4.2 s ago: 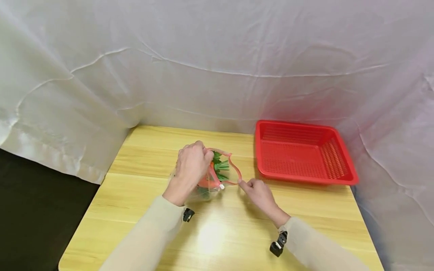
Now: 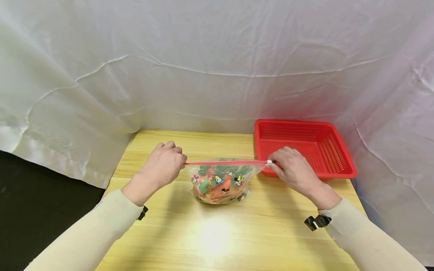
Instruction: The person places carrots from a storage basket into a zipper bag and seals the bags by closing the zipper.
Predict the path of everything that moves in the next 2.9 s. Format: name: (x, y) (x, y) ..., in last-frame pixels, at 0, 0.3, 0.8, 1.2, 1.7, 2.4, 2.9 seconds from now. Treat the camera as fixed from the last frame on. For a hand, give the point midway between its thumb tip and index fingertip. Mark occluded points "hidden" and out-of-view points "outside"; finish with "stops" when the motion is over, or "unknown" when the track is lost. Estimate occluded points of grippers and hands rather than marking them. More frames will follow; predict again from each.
left hand: (184, 166) (185, 165) (184, 166) (181, 167) (181, 166) (194, 169) unknown

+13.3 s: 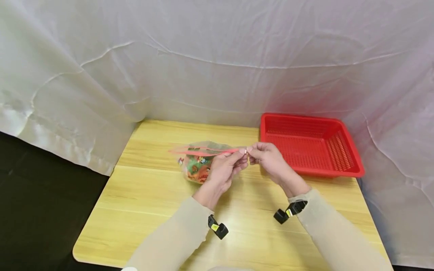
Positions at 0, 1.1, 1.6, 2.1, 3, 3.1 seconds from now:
clear zipper bag of carrots with red seal: (202, 161) (211, 160) (209, 162) (212, 161) stops
left hand: (247, 154) (247, 159) (248, 161) (256, 164) (254, 162) (252, 161)
right hand: (248, 154) (259, 164) (258, 165) (257, 167) (261, 166) (262, 165)

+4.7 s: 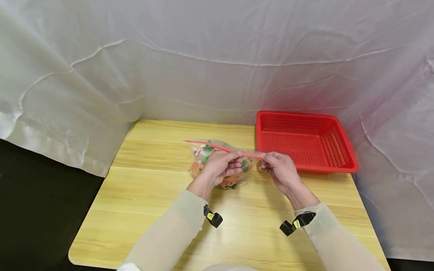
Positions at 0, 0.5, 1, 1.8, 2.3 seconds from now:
left hand: (243, 154) (238, 151) (226, 146) (205, 143) unknown
right hand: (262, 158) (263, 155) (265, 153) (270, 151) unknown

